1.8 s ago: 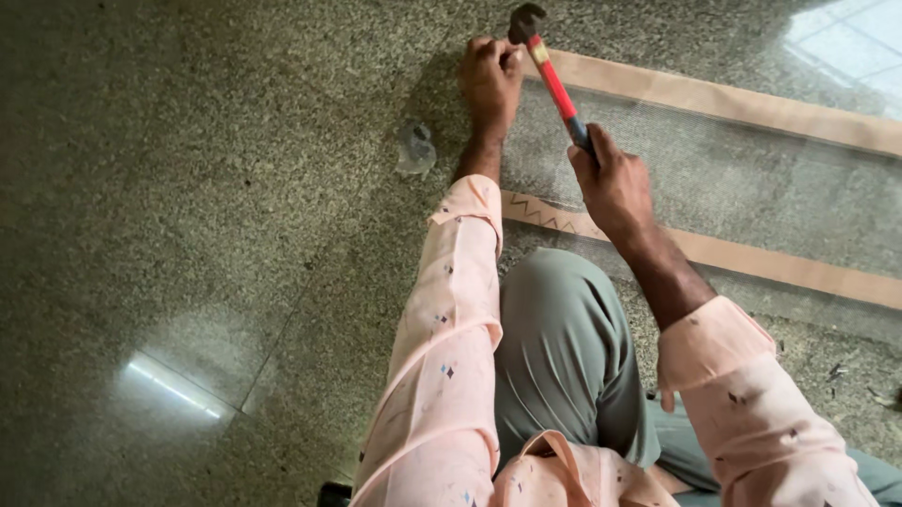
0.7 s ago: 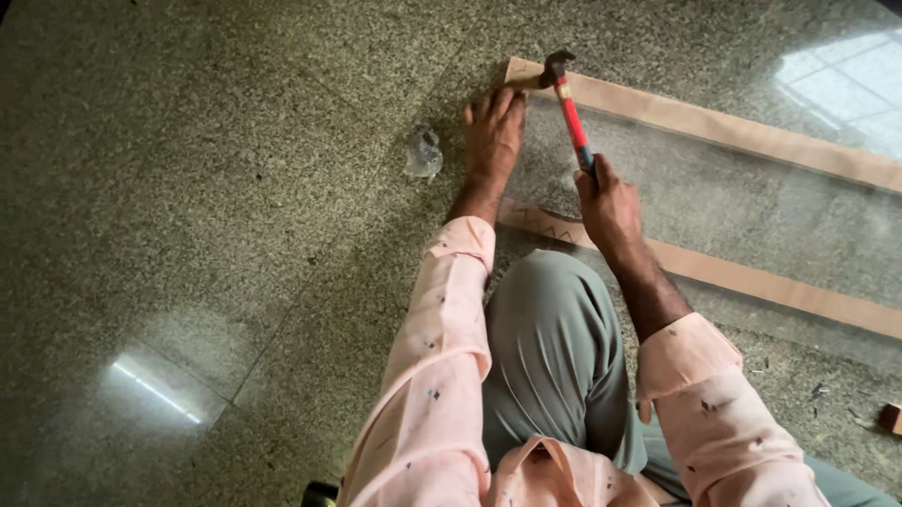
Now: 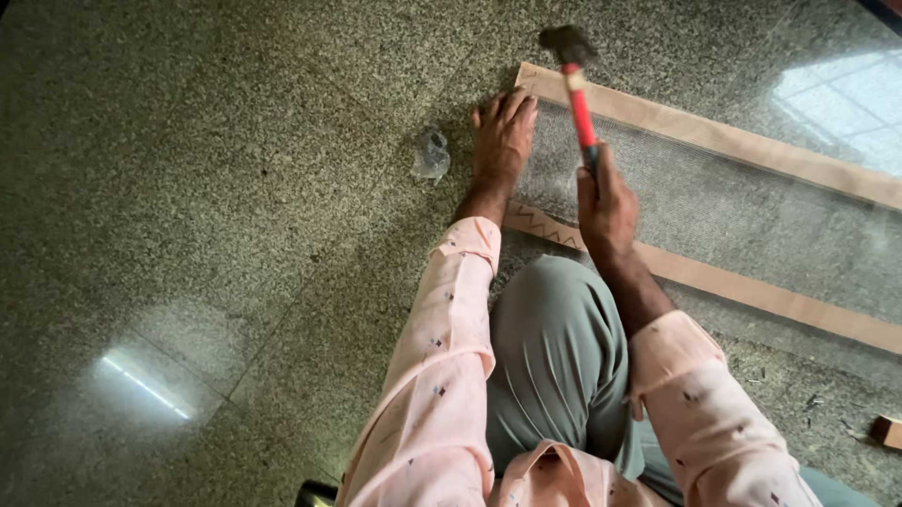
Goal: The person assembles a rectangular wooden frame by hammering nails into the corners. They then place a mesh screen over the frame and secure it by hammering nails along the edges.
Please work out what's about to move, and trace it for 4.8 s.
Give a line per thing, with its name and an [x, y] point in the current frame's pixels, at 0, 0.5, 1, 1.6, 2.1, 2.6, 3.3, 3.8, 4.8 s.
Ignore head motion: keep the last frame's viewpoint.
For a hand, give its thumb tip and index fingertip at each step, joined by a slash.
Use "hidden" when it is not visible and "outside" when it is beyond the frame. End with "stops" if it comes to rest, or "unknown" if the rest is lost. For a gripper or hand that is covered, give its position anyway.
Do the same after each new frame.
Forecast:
claw hammer with red handle: [578, 99] [578, 92] [568, 100] [580, 95] [592, 119] [672, 245] [670, 269] [669, 275] [634, 128]
left hand: [535, 119]/[532, 99] [533, 120]/[530, 99] [530, 116]/[527, 99] [532, 122]/[531, 102] [538, 108]/[534, 90] [416, 156]/[411, 148] [424, 163]/[426, 150] [595, 96]/[596, 83] [589, 96]/[584, 97]
right hand: [585, 166]/[606, 135] [580, 167]/[600, 137] [574, 165]/[572, 162] [584, 164]/[602, 136] [602, 181]/[605, 166] [663, 308]/[655, 306] [661, 329]/[656, 318] [662, 336]/[658, 321] [634, 198]/[651, 175]

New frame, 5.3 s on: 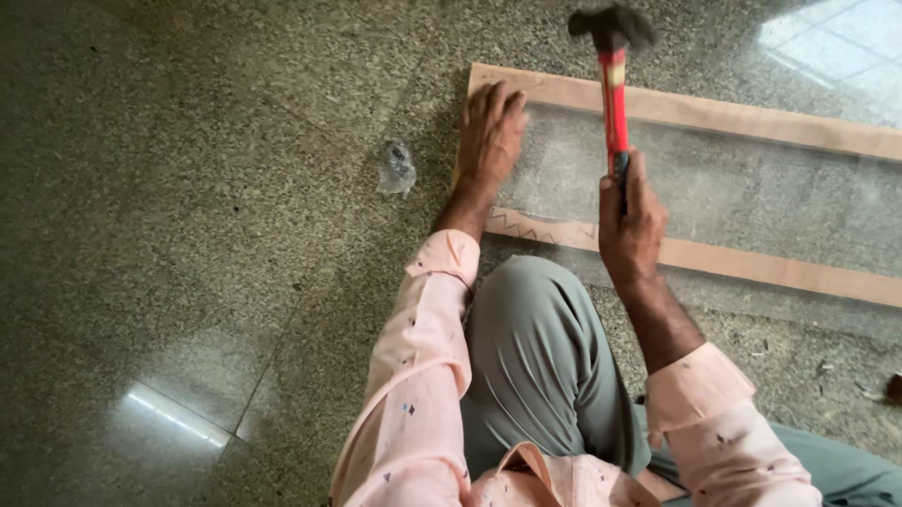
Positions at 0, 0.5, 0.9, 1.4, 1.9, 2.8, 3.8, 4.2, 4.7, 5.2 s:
claw hammer with red handle: [615, 96] [581, 109] [544, 98] [576, 113] [580, 115] [639, 212] [634, 213] [653, 221] [683, 196] [656, 142]
left hand: [524, 117]/[519, 93] [526, 122]/[520, 94] [524, 120]/[517, 93] [524, 119]/[518, 93] [515, 117]/[518, 92] [260, 209]/[212, 221] [354, 184]/[348, 180] [404, 161]/[403, 152] [602, 116]/[611, 99] [592, 116]/[605, 107]
right hand: [607, 180]/[630, 146] [590, 182]/[607, 155] [582, 171]/[597, 134] [592, 176]/[604, 153] [589, 179]/[600, 159] [641, 280]/[636, 298] [636, 279]/[629, 288] [646, 287]/[640, 277] [672, 262]/[682, 242] [655, 208]/[674, 184]

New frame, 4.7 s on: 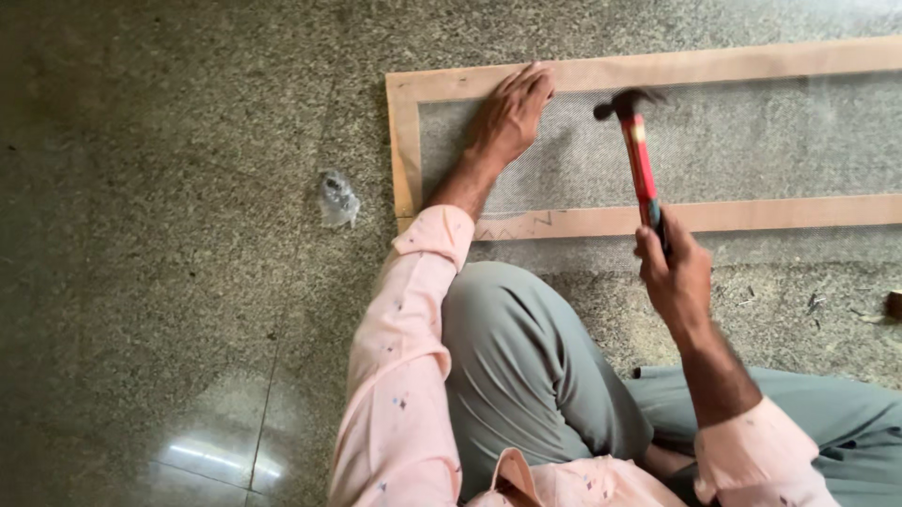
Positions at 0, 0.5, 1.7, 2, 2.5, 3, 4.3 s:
claw hammer with red handle: [640, 158] [600, 108] [579, 98] [559, 110] [574, 89] [581, 93] [576, 105]
left hand: [543, 91]/[548, 71] [534, 92]/[545, 80] [524, 76]/[520, 71] [525, 118]/[508, 86] [526, 122]/[507, 81] [524, 123]/[506, 85] [523, 113]/[511, 83]
right hand: [643, 229]/[650, 205] [614, 177]/[628, 147] [596, 173]/[610, 144] [585, 178]/[601, 142] [580, 166]/[601, 131] [609, 152]/[620, 116] [592, 173]/[601, 155]

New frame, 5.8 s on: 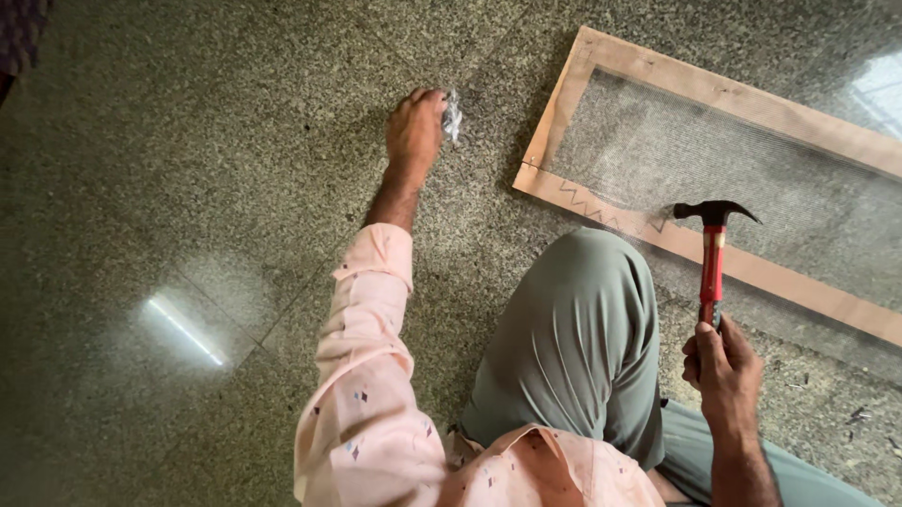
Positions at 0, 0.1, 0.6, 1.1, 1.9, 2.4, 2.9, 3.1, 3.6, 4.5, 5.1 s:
claw hammer with red handle: [713, 261] [713, 262] [706, 258] [722, 268] [803, 221] [837, 156] [835, 155] [840, 157] [831, 146] [788, 139] [785, 138]
left hand: [442, 107]/[443, 96] [441, 109]/[443, 96] [454, 118]/[460, 99] [530, 113]/[534, 109] [781, 92]/[778, 88] [782, 91]/[781, 86] [740, 67]/[744, 64] [750, 80]/[748, 78] [763, 101]/[759, 94] [719, 123]/[729, 91] [718, 127]/[725, 95]
right hand: [705, 326]/[695, 329] [705, 325]/[695, 329] [701, 322]/[693, 324] [714, 330]/[709, 315] [778, 278]/[770, 284] [804, 236]/[854, 205] [804, 234]/[852, 200] [804, 233]/[855, 200] [802, 222]/[842, 198] [772, 216]/[806, 190] [774, 209]/[814, 184]

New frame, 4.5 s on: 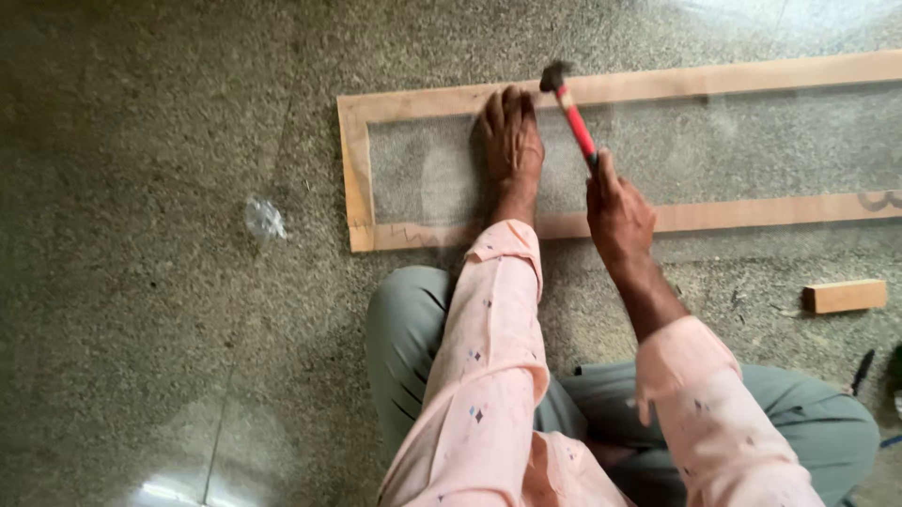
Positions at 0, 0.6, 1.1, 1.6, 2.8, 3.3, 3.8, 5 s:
claw hammer with red handle: [574, 118] [572, 118] [556, 118] [585, 106] [607, 252] [610, 259] [662, 230] [668, 104]
left hand: [526, 119]/[521, 91] [528, 123]/[520, 95] [526, 119]/[522, 95] [527, 125]/[522, 98] [429, 90]/[421, 91] [323, 173]/[316, 174] [509, 56]/[514, 47] [612, 83]/[607, 82]
right hand: [594, 185]/[608, 154] [594, 179]/[611, 147] [589, 178]/[598, 146] [596, 181]/[613, 148] [623, 311]/[617, 311] [627, 319]/[625, 322] [671, 296]/[661, 293] [663, 179]/[695, 148]

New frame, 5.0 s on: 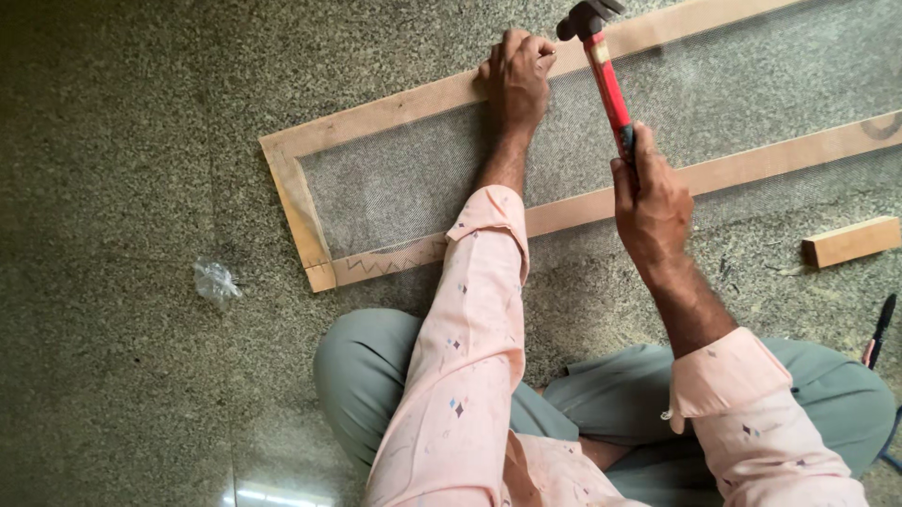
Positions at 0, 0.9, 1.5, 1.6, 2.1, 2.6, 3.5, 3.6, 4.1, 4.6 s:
claw hammer with red handle: [607, 79] [603, 85] [600, 88] [612, 90] [597, 78] [603, 80] [626, 216] [629, 244] [584, 271] [574, 272]
left hand: [554, 54]/[548, 53] [551, 93]/[531, 65] [551, 93]/[533, 65] [551, 93]/[531, 64] [549, 92]/[532, 73] [548, 95]/[529, 76] [323, 138]/[317, 130] [274, 170]/[263, 158] [290, 203]/[261, 182] [282, 304]/[257, 293]
right hand: [617, 162]/[645, 124] [606, 164]/[630, 127] [592, 173]/[608, 143] [596, 170]/[623, 135] [610, 159]/[635, 123] [618, 156]/[636, 128] [637, 283]/[639, 285] [642, 310]/[642, 310] [602, 337]/[603, 337] [593, 335]/[596, 339]

